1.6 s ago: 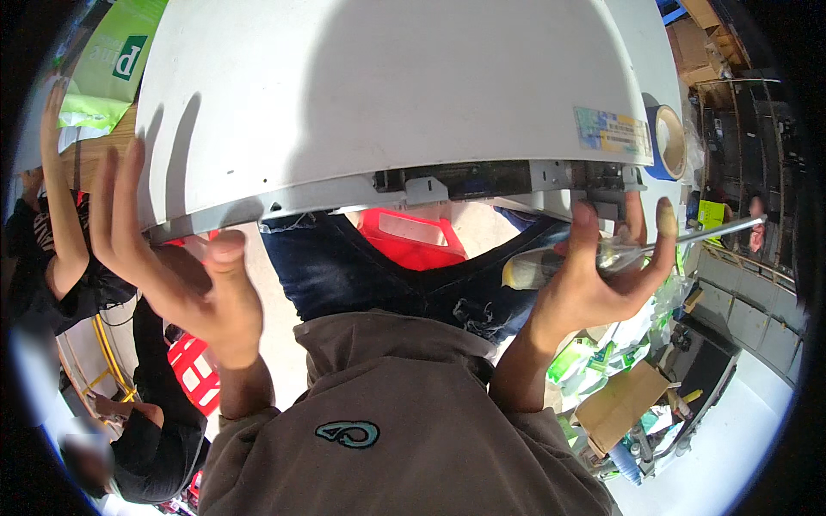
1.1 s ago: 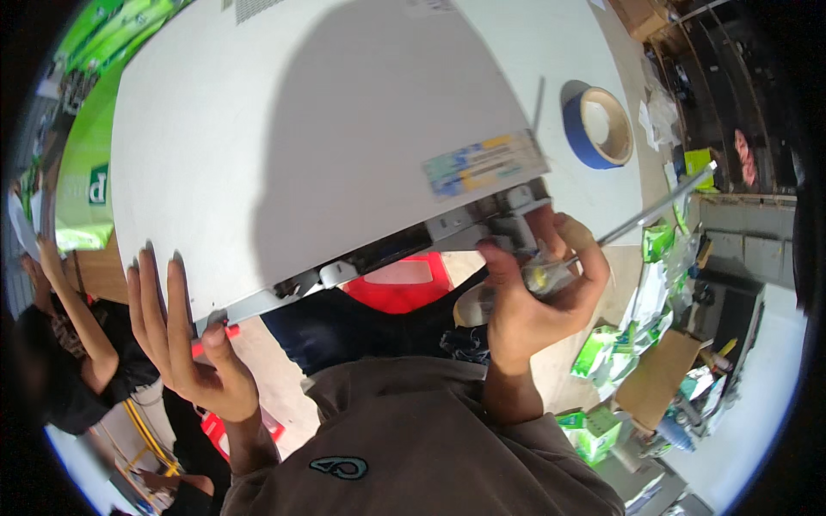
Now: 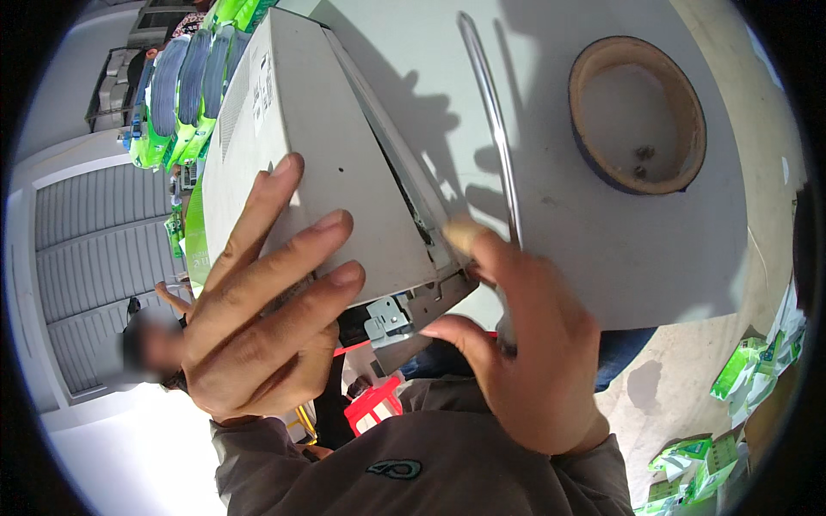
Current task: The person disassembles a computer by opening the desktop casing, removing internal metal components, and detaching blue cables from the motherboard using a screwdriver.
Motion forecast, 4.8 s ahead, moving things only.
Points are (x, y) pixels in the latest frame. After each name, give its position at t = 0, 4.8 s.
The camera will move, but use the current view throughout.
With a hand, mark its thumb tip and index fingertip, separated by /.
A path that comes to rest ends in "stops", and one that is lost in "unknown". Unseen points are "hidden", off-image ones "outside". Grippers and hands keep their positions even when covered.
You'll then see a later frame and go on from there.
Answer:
white computer case cover: (303, 181) (166, 140)
desktop computer chassis: (407, 290) (328, 198)
yellow-handled screwdriver: (507, 193) (535, 399)
right hand: (436, 332)/(471, 237) (465, 365)/(467, 356)

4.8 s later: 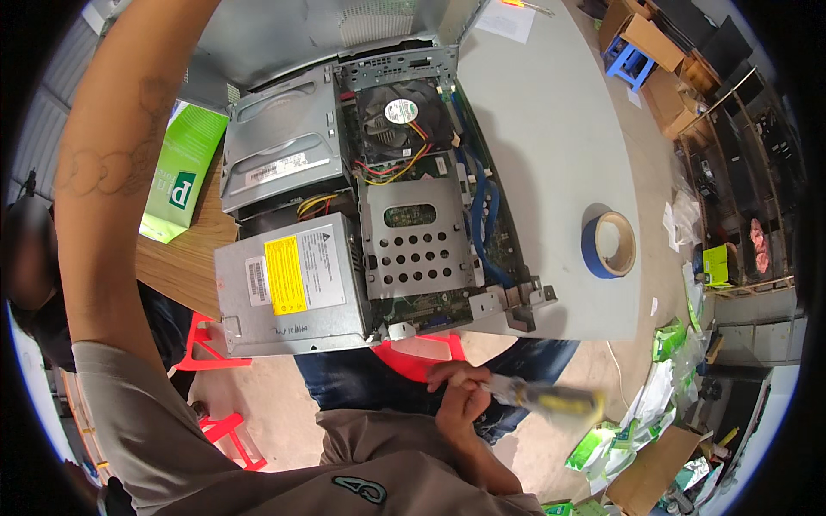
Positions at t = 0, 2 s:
yellow-handled screwdriver: (529, 396) (488, 429)

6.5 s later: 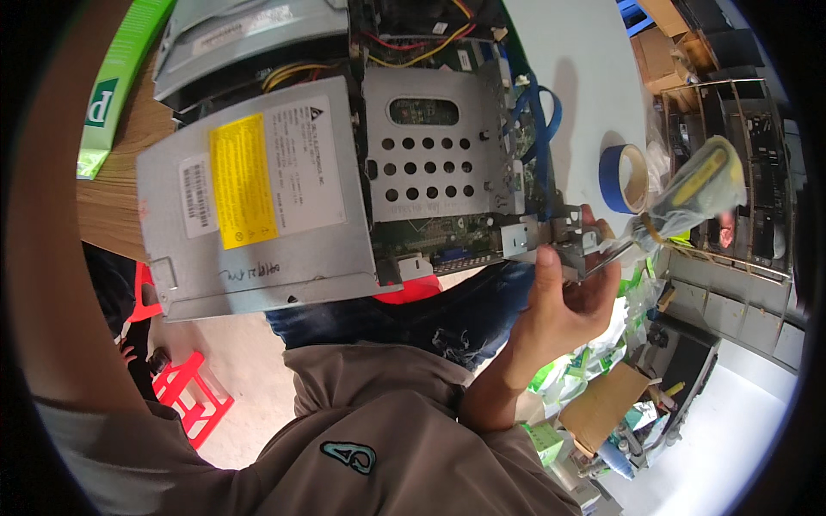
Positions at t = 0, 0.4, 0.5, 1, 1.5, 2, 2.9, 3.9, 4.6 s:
desktop computer chassis: (361, 148) (360, 99) (359, 93) (410, 91) (410, 91) (410, 91) (227, 35) (349, 105) (294, 134)
yellow-handled screwdriver: (665, 217) (633, 209) (637, 214) (668, 256) (663, 251) (658, 255) hidden (583, 141) (583, 141)
right hand: (543, 245)/(603, 227) (530, 264)/(579, 233) (542, 268)/(585, 235) (616, 284)/(621, 264) (621, 281)/(621, 262) (621, 283)/(620, 266) (516, 210)/(504, 158) (582, 276)/(558, 249) (317, 427)/(291, 400)

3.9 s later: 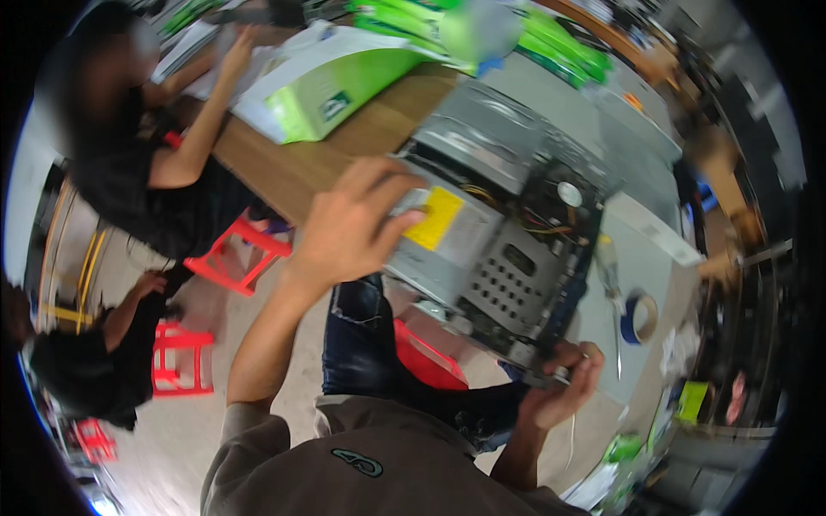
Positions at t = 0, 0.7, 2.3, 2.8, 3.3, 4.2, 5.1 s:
desktop computer chassis: (497, 226) (456, 224) (448, 293) (444, 307) (472, 276) (462, 264) (455, 229)
left hand: (415, 218)/(418, 187) (314, 95)/(329, 99) (376, 271)/(347, 228) (359, 265)/(344, 226) (365, 254)/(377, 219) (310, 244)/(297, 191) (279, 220)/(279, 190)
right hand: (591, 362)/(580, 347) (388, 404)/(391, 371) unknown

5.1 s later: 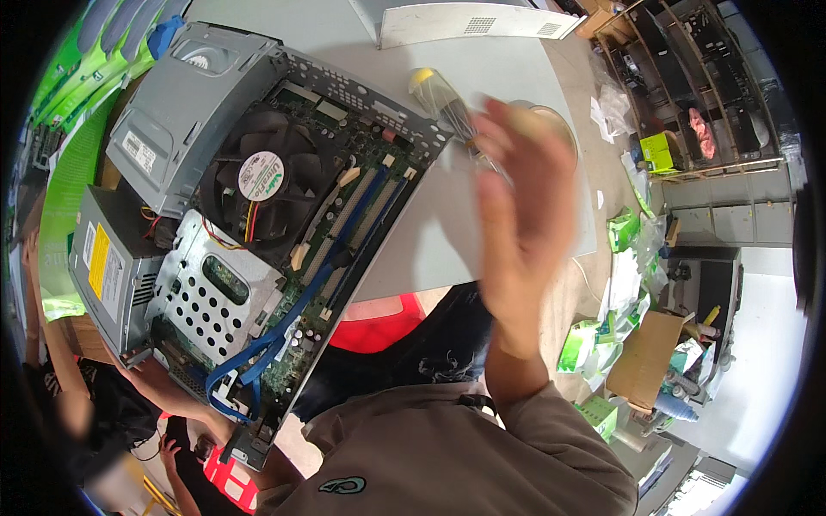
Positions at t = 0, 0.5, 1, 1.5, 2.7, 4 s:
desktop computer chassis: (239, 219) (228, 251) (192, 239) stops
yellow-handled screwdriver: (454, 119) (502, 181) (458, 306) (309, 347) (303, 330) hidden
left hand: (129, 368)/(112, 340) (138, 361)/(129, 334) (132, 432)/(116, 404) (164, 443)/(154, 423) (265, 427)/(245, 368) (343, 490)/(203, 430)
right hand: (491, 167)/(514, 131) (530, 244)/(532, 206) (417, 359)/(461, 266) (314, 344)/(340, 315) (314, 319)/(345, 268) (351, 329)/(352, 306)

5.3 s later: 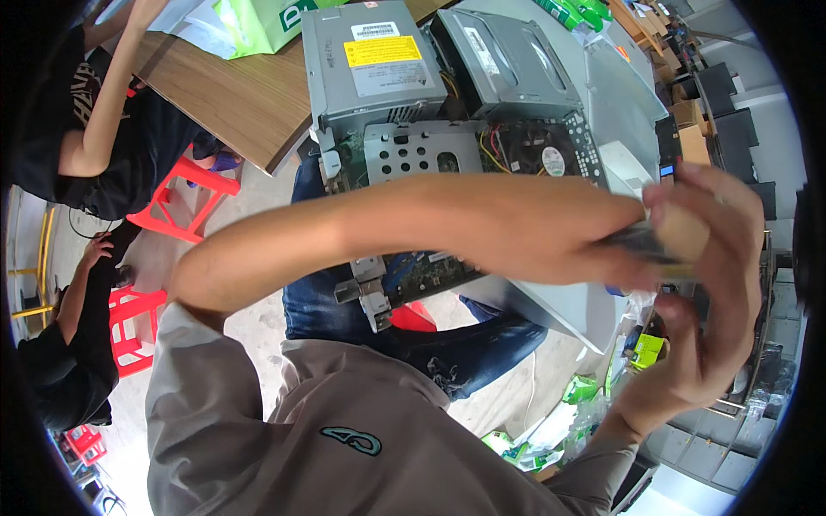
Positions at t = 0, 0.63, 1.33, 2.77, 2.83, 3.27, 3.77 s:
yellow-handled screwdriver: (639, 248) (609, 260) (597, 247) (588, 249) (573, 238) (574, 238) (594, 259)
left hand: (628, 295)/(608, 267) (526, 265)/(529, 247) (511, 250)/(522, 246) (511, 246)/(524, 251) (513, 248)/(521, 251) (499, 245)/(521, 247) (496, 215)/(499, 207)
right hand: (690, 314)/(697, 216) (645, 294)/(693, 156) (680, 267)/(722, 179) (702, 261)/(640, 181) (720, 311)/(656, 320) (735, 149)/(698, 77) (751, 213)/(727, 274)

